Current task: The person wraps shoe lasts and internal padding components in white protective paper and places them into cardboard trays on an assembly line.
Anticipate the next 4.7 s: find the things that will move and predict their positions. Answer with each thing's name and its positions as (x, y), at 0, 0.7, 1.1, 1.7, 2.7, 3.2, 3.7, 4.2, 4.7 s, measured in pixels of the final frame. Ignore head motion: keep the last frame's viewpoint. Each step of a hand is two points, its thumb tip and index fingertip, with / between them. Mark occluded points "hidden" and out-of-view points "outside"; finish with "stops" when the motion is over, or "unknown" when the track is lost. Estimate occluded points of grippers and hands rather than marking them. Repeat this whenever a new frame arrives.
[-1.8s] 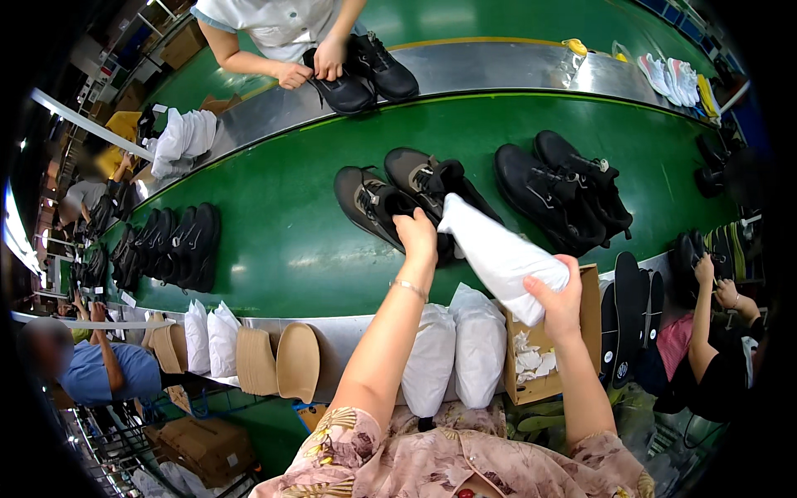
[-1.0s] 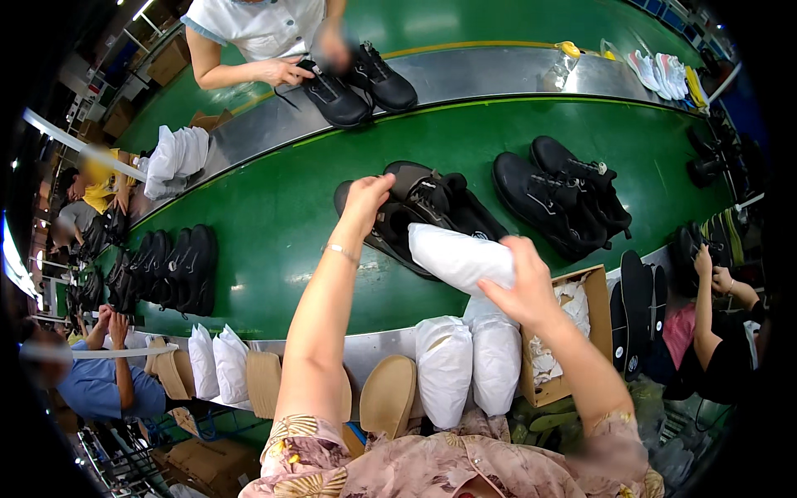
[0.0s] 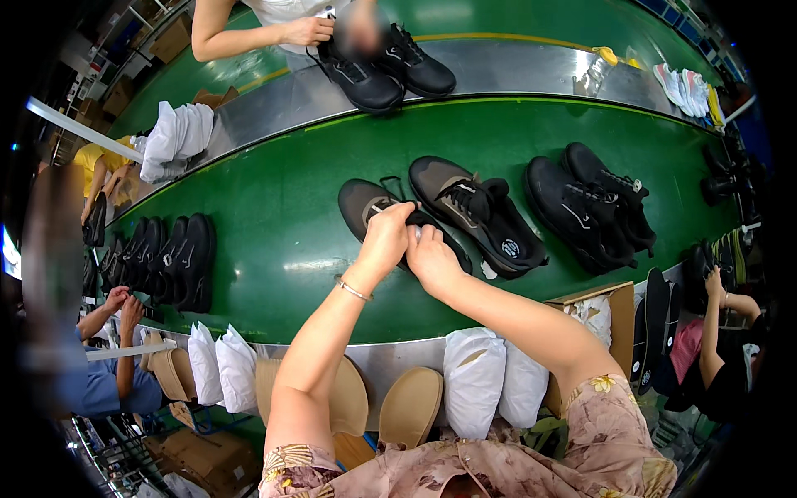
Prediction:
white paper-wrapped shoe insert: (524, 383) (524, 383) (524, 383) (524, 383) (504, 340) (521, 266) (449, 222) (433, 213) (440, 212)
brown and black sneaker: (389, 222) (384, 222) (378, 214) (373, 241) stops
left hand: (402, 222)/(409, 203) (391, 234)/(385, 222) (382, 227)/(376, 221) (491, 370)/(498, 342) (490, 302)/(499, 301) (462, 209)/(405, 194) (432, 203)/(428, 185) (430, 196)/(426, 189) (427, 191)/(417, 176)
right hand: (423, 253)/(418, 230) (406, 250)/(406, 239) (385, 240)/(386, 239) (500, 425)/(539, 405) (505, 392)/(540, 361) (534, 294)/(559, 265) (447, 238)/(463, 216) (438, 221)/(441, 213) (442, 231)/(447, 206)

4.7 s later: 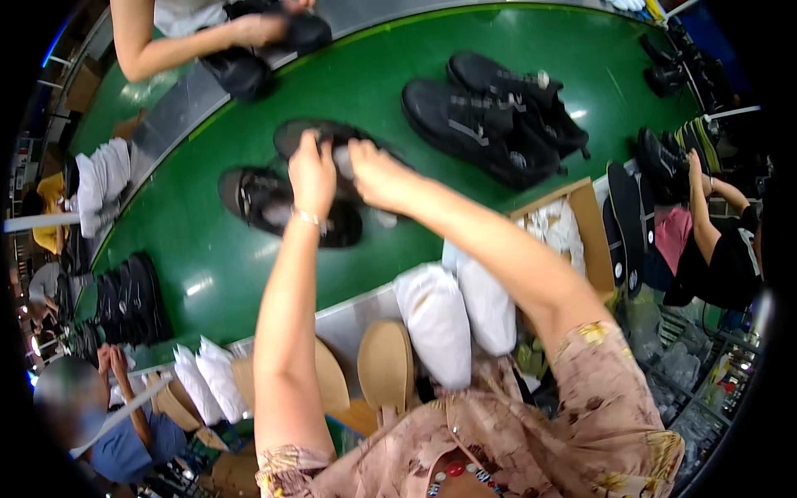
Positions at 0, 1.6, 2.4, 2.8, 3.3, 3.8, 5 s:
white paper-wrapped shoe insert: (344, 159) (331, 183) stops
white paper-wrapped shoe insert: (436, 324) (470, 329) (559, 196) (506, 146) hidden hidden (472, 154)
left hand: (328, 142)/(315, 130) (436, 288)/(458, 265) (498, 156)/(467, 150) (469, 119)/(448, 116) (463, 114)/(445, 116) (458, 115)/(439, 118) (468, 286)/(449, 262)
right hand: (357, 178)/(355, 150) (480, 383)/(503, 331) (572, 225)/(594, 192) (512, 169)/(518, 134) (461, 152)/(464, 130) (453, 142)/(452, 132) (496, 344)/(522, 329)

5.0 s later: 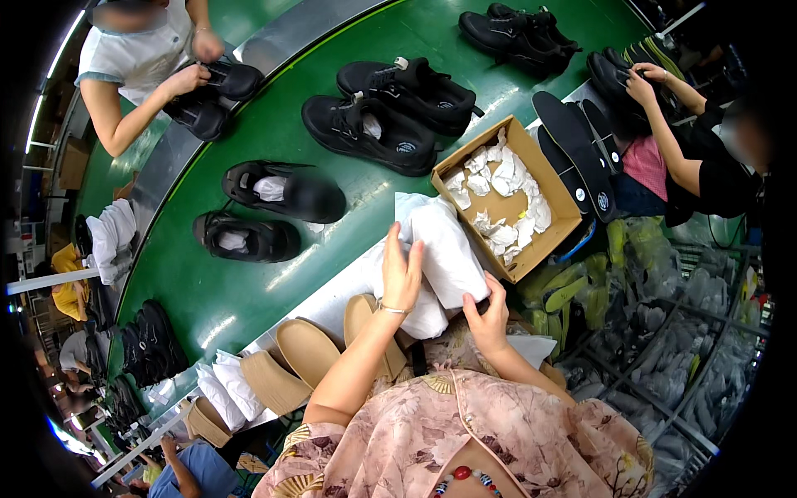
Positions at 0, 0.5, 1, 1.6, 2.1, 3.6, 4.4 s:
white paper-wrapped shoe insert: (445, 251) (453, 253) (462, 237) (461, 100) (401, 99) hidden hidden
left hand: (419, 247)/(399, 230) (419, 220)/(426, 217) (406, 181)/(427, 187) (405, 87)/(372, 73) (390, 86)/(380, 89) (351, 314)/(347, 305) (367, 382)/(366, 375)
right hand: (464, 299)/(487, 279) (457, 305)/(500, 270) (469, 285)/(511, 249) (485, 127)/(491, 94) (415, 119)/(414, 93) (442, 308)/(435, 304) (426, 365)/(423, 360)

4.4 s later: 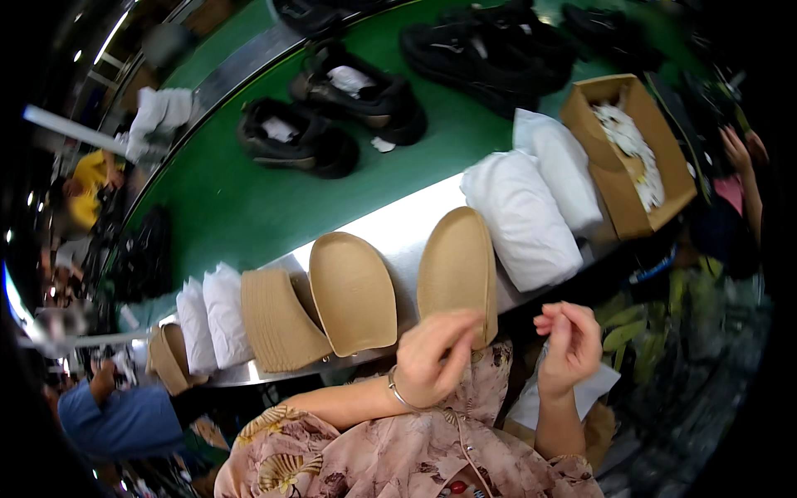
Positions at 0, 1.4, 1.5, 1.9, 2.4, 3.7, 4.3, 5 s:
brown cardboard shoe form: (456, 268) (493, 387) (508, 399) (492, 372) (498, 359) (547, 359) (548, 357) hidden
white wrapping paper sheet: hidden (566, 395) (566, 395) (566, 395) (567, 388) (577, 432) (536, 438) (487, 422)
left hand: (461, 327)/(468, 310) (432, 396)/(464, 389) (465, 404)/(491, 402) (477, 371)/(488, 373) (490, 355)/(498, 355) (528, 380)/(535, 376) (508, 403)/(524, 392) (485, 391)/(501, 357)
right hand: (557, 315)/(559, 301) (464, 468)/(518, 393) (471, 464)/(521, 405) (555, 380)/(558, 376) (547, 363)/(558, 366) (524, 430)/(529, 428) (526, 398)/(562, 390) (498, 385)/(522, 377)

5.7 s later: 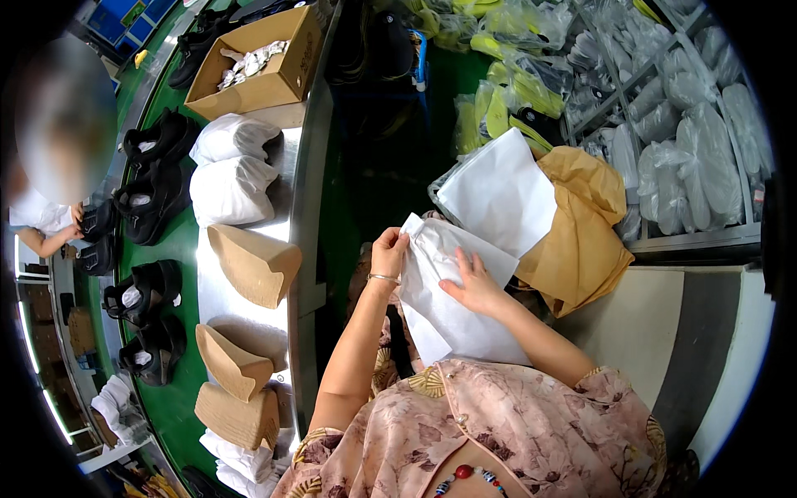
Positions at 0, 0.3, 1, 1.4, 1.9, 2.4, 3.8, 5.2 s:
white wrapping paper sheet: (456, 293) (452, 291) (451, 265) (433, 252) (404, 224) (308, 196) (290, 194) (326, 177)
left hand: (408, 234)/(409, 233) (393, 241)/(383, 227) (446, 265)/(405, 232) (365, 233)/(411, 203) (336, 218)/(374, 183) (300, 177)/(304, 155) (246, 228)/(277, 168) (330, 207)/(321, 167)
right hand: (442, 286)/(459, 248) (447, 289)/(470, 254) (464, 242)/(462, 243) (452, 197)/(422, 205) (386, 159)/(381, 144) (403, 248)/(399, 119) (346, 193)/(367, 175) (438, 156)/(399, 160)

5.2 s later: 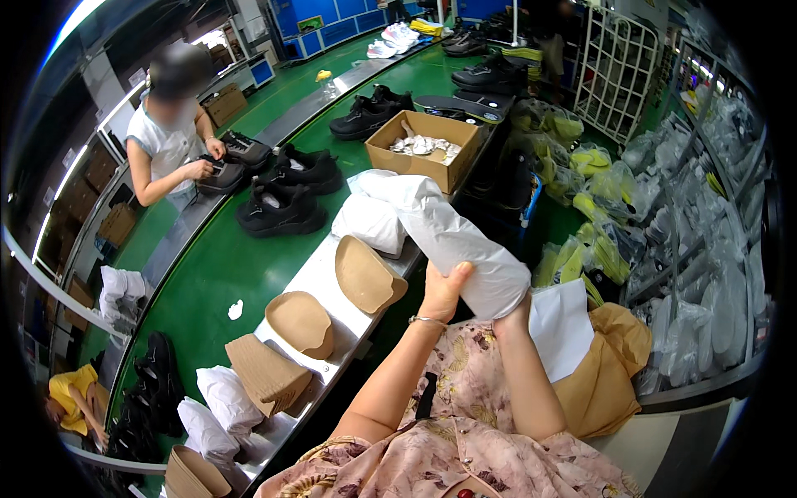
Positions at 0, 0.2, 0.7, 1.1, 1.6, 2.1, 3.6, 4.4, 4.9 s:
white wrapping paper sheet: (458, 247) (464, 219) (425, 175) (390, 178) (405, 200) (396, 191) stops
brown cardboard shoe form: (367, 275) (367, 275) (367, 275) (367, 275) (367, 275) (367, 275) (485, 322) (463, 341) hidden
white wrapping paper sheet: (558, 326) (558, 326) (558, 326) (558, 326) (558, 326) (558, 326) (544, 324) (523, 346) (512, 363)
left hand: (461, 260)/(456, 240) (463, 225)/(459, 213) (367, 142)/(376, 153) (358, 158)/(362, 173) (387, 175)/(379, 191) (331, 144)/(317, 150) (465, 315)/(472, 316) (465, 349)/(474, 347) (465, 353)/(474, 351)
right hand: (525, 265)/(499, 260) (493, 264)/(504, 233) (445, 209)/(468, 162) (402, 191)/(423, 160) (413, 220)/(430, 186) (432, 223)/(435, 205) (551, 326)/(555, 327) (485, 414)/(479, 394) (483, 433)/(486, 414)

